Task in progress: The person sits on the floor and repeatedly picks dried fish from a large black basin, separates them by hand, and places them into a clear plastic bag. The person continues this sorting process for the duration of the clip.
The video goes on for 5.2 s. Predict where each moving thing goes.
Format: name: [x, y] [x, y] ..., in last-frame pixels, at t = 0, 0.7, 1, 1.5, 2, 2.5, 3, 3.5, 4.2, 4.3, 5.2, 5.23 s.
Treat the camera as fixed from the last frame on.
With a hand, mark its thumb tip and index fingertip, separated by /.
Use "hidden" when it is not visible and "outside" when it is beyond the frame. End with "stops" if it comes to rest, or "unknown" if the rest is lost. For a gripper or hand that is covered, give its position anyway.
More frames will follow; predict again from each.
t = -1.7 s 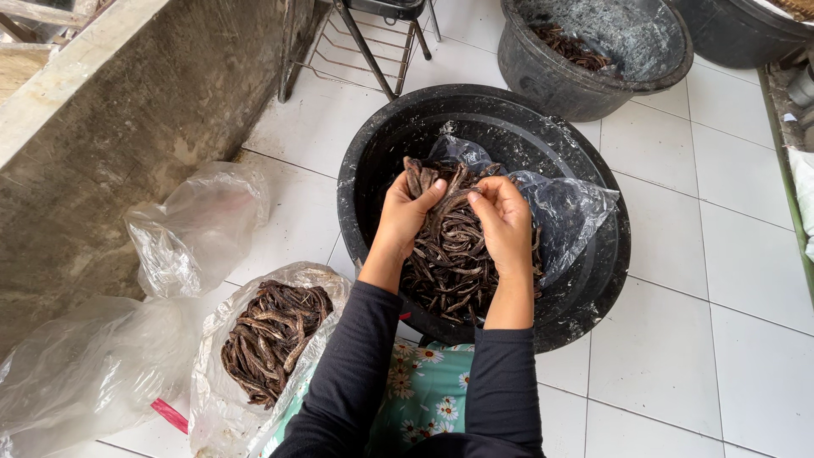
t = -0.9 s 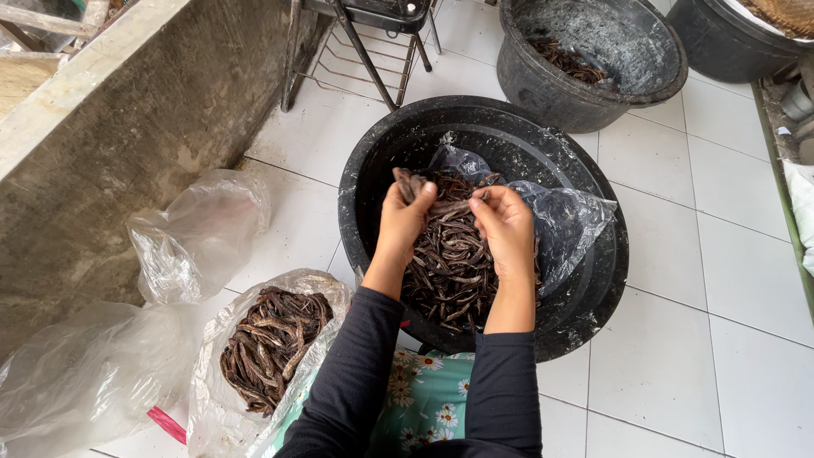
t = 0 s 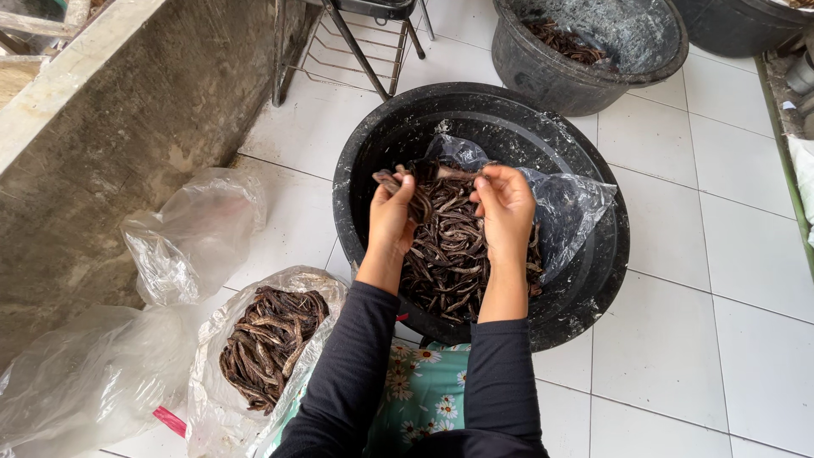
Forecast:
bunch of dried fish: [392, 183] [429, 188] [438, 185] [450, 193] [441, 193] [444, 194] hidden hidden hidden hidden hidden hidden
bunch of dried fish: hidden hidden hidden hidden hidden hidden hidden hidden [299, 324] [297, 327] [294, 242] [308, 226]
left hand: [408, 173]/[406, 176] [436, 192]/[433, 178] [439, 191]/[440, 179] [438, 196]/[446, 187] [435, 198]/[443, 186] [449, 210]/[439, 189] [301, 275]/[301, 269] [307, 328]/[321, 268] [275, 377]/[315, 314] [304, 328]/[324, 306] [293, 237]/[293, 230] [303, 222]/[306, 217]
right hand: [472, 180]/[480, 167] [457, 196]/[470, 170] [443, 210]/[447, 192] [466, 197]/[464, 189] [452, 197]/[454, 188] [453, 199]/[455, 188] [450, 203]/[456, 180] [424, 222]/[425, 203] [428, 228]/[430, 210] [427, 231]/[428, 212] [422, 220]/[421, 207] [425, 216]/[422, 206]

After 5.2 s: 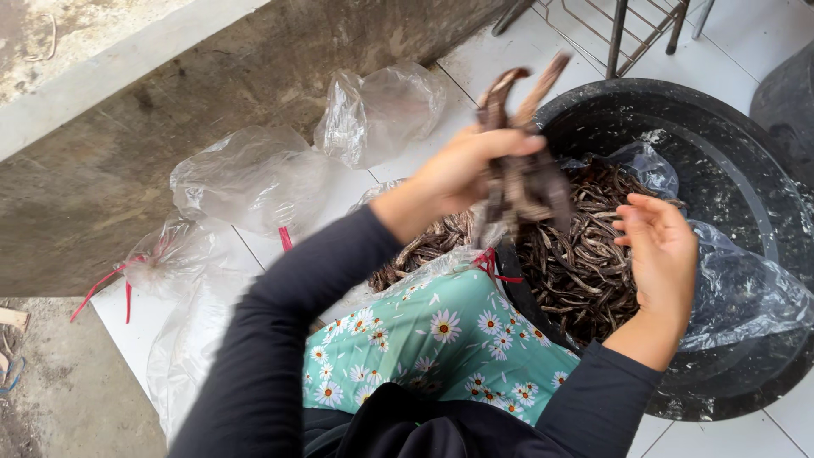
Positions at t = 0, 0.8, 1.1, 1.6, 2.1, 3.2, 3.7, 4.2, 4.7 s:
bunch of dried fish: [524, 153] [598, 173] [590, 177] [605, 183] [623, 178] [612, 189] [605, 181] [595, 178] [631, 176]
left hand: [525, 146]/[526, 143] [591, 145]/[592, 150] [574, 149]/[571, 157] [616, 166]/[613, 169] [621, 197]/[626, 188] [643, 176]/[630, 184] [633, 172]/[628, 180] [620, 159]/[618, 172] [650, 181]/[642, 191]
right hand: [632, 208]/[631, 196] [612, 224]/[646, 210] [622, 207]/[635, 207] [639, 207]/[676, 187] [658, 215]/[673, 201] [616, 233]/[636, 208] [692, 204]/[700, 204] [662, 216]/[685, 201] [669, 216]/[678, 211]

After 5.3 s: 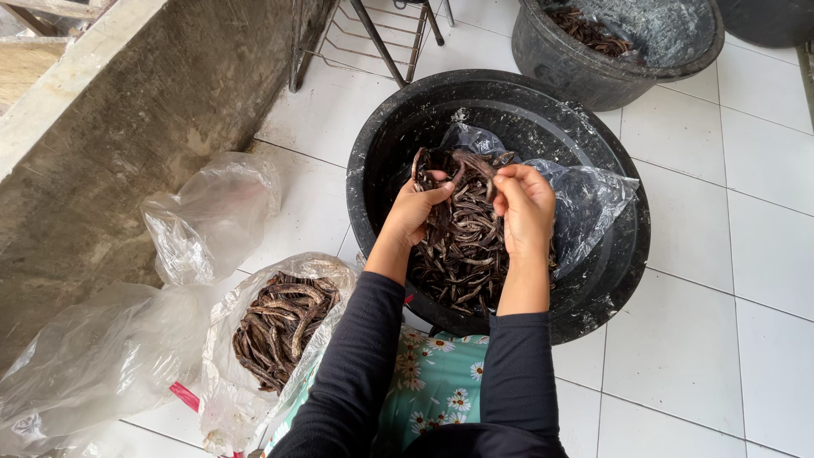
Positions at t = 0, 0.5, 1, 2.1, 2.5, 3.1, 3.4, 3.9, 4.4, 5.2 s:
bunch of dried fish: [432, 176] [423, 184] [422, 181] [428, 184] [431, 194] [434, 186] [431, 184] [430, 180] [453, 182] [432, 188]
left hand: [450, 186]/[443, 177] [439, 183]/[431, 175] [437, 173]/[441, 177] [438, 170]/[443, 179] [420, 158]/[437, 179] [458, 199]/[449, 170] [459, 199]/[447, 172] [452, 186]/[441, 173] [444, 204]/[449, 186] [434, 178]/[432, 173]
right hand: [498, 177]/[499, 174] [514, 161]/[529, 142] [465, 189]/[480, 159] [470, 185]/[475, 169] [445, 218]/[449, 201] [480, 190]/[479, 180] [478, 188]/[490, 157] [465, 203]/[465, 194] [457, 182]/[464, 167] [465, 186]/[492, 159]

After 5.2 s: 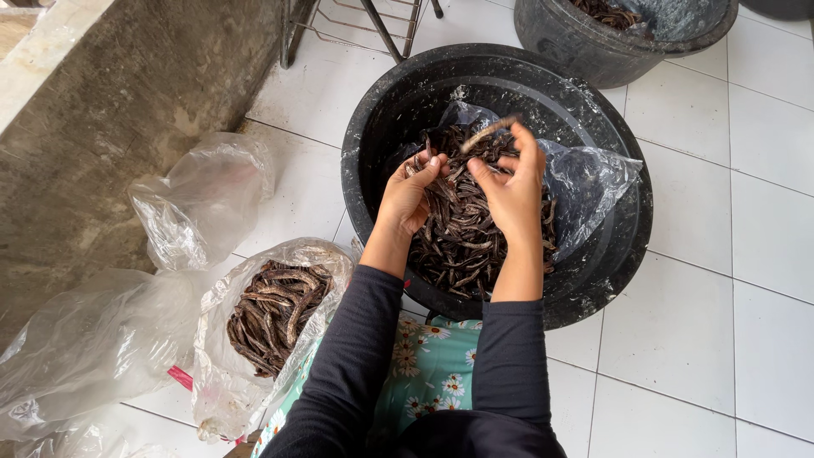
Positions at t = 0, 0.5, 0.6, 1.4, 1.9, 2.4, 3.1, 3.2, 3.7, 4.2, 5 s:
bunch of dried fish: hidden hidden hidden hidden hidden hidden hidden hidden hidden [278, 292] [299, 240]
left hand: [434, 159]/[432, 153] [430, 158]/[429, 152] [439, 171]/[436, 151] [456, 172]/[458, 165] [417, 153]/[443, 150] [450, 164]/[423, 135] [290, 306]/[319, 263] [285, 310]/[313, 262] [277, 301]/[304, 259] [257, 306]/[253, 308] [296, 300]/[296, 280]
right hand: [467, 167]/[496, 138] [458, 174]/[479, 142] [450, 187]/[455, 165] [465, 167]/[467, 161] [482, 160]/[512, 137] [471, 169]/[493, 151] [449, 173]/[465, 149] [446, 177]/[460, 154] [444, 181]/[455, 160] [440, 181]/[452, 160] [443, 174]/[443, 161]

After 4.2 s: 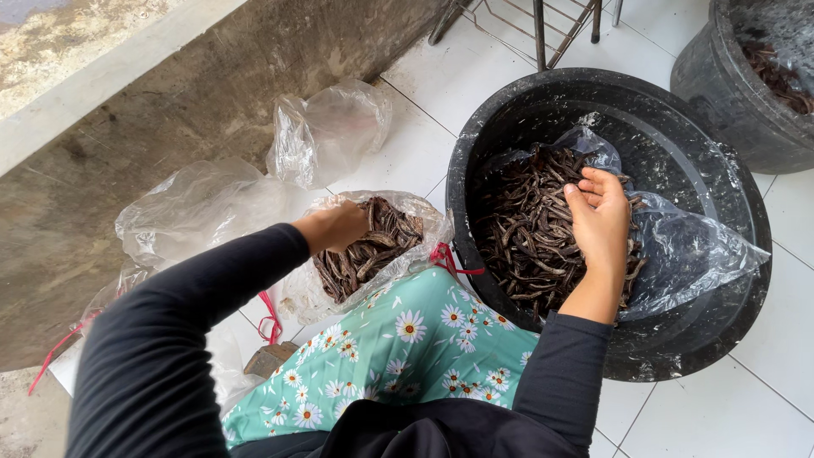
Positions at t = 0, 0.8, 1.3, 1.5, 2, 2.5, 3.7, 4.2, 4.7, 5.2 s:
bunch of dried fish: [364, 232] [438, 183] [596, 137] [580, 141] [588, 155] [589, 153] [577, 139] [605, 160] [612, 157] [563, 130]
left hand: [343, 236]/[339, 236] [417, 234]/[418, 218] [621, 163]/[613, 161] [598, 168]/[590, 171] [600, 191]/[602, 179] [598, 191]/[597, 182] [586, 169]/[588, 165] [607, 184]/[609, 174] [604, 173]/[613, 191] [571, 147]/[580, 153]
right hand: [566, 186]/[585, 170] [576, 179]/[578, 168] [621, 195]/[628, 187] [671, 199]/[673, 196] [621, 184]/[619, 179] [650, 186]/[685, 178] [653, 190]/[672, 174] [632, 186]/[631, 187] [648, 182]/[659, 162] [650, 185]/[644, 187]

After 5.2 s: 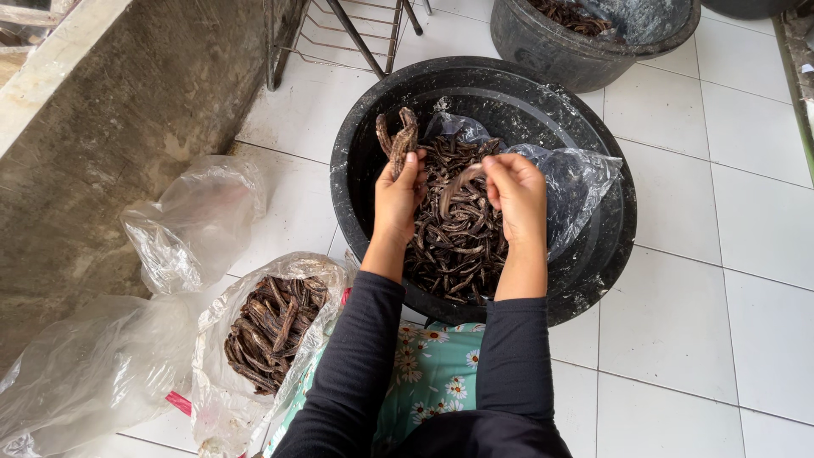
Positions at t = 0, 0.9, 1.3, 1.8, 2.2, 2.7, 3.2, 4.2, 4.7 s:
bunch of dried fish: [399, 142] [409, 147] [448, 171] [421, 146] hidden hidden hidden hidden hidden
bunch of dried fish: hidden hidden hidden hidden hidden hidden [278, 339] [434, 148] [450, 161]
left hand: [413, 154]/[424, 155] [419, 161]/[427, 157] [450, 183]/[454, 182] [408, 160]/[426, 169] [420, 175]/[401, 154] [260, 307]/[277, 287] [287, 348]/[290, 313] [428, 151]/[422, 142] [450, 183]/[433, 161]
right hand: [485, 160]/[483, 163] [496, 154]/[519, 128] [463, 174]/[465, 162] [512, 152]/[538, 128] [477, 163]/[481, 159] [468, 158]/[477, 139] [442, 176]/[446, 159] [515, 163]/[474, 143] [471, 179]/[469, 171]

